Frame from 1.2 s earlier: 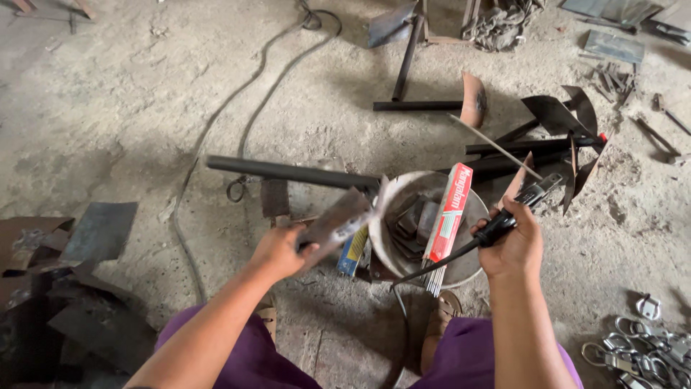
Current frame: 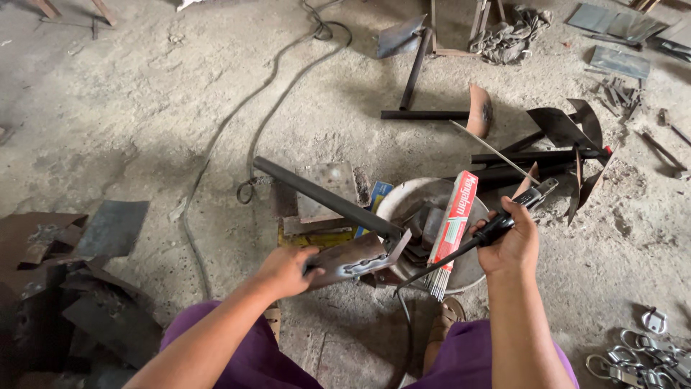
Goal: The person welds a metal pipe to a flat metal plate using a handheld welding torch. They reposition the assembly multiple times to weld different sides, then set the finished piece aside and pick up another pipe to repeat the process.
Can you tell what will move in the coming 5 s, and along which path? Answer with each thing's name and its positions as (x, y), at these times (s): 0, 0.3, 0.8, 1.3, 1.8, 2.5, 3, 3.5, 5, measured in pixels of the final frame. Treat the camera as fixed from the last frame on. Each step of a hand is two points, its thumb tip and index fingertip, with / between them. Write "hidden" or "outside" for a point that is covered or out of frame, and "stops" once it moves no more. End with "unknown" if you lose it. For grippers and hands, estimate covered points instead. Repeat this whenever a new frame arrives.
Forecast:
metal pipe with attached plate: (351, 212) (312, 168) (268, 170) (297, 174) (302, 180) (287, 175) (287, 176) (284, 182) (296, 182)
black welding torch with electrode and cable: (510, 216) (502, 217) (486, 217) (449, 221) (393, 224) (365, 227) (363, 233) stops
left hand: (322, 271)/(315, 249) (303, 235)/(291, 222) (333, 214)/(328, 197) (349, 224)/(334, 208) (297, 205)/(271, 173) (283, 193)/(260, 171) (291, 190)/(269, 170) (298, 193)/(281, 174) (305, 193)/(289, 173)
right hand: (509, 200)/(506, 203) (504, 201)/(501, 203) (483, 205)/(477, 204) (438, 214)/(448, 214) (368, 228)/(388, 220) (331, 241)/(365, 231) (330, 251)/(373, 236) (336, 238)/(361, 233) (332, 246)/(365, 231)

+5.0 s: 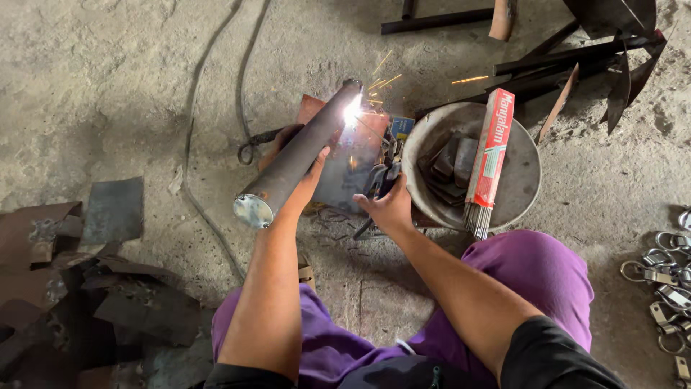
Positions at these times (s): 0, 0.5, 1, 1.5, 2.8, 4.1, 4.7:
left hand: (328, 147)/(304, 127) (325, 149)/(318, 132) (324, 152)/(305, 128) (322, 150)/(312, 130) (318, 148)/(298, 129) (319, 159)/(322, 146) (325, 155)/(303, 125)

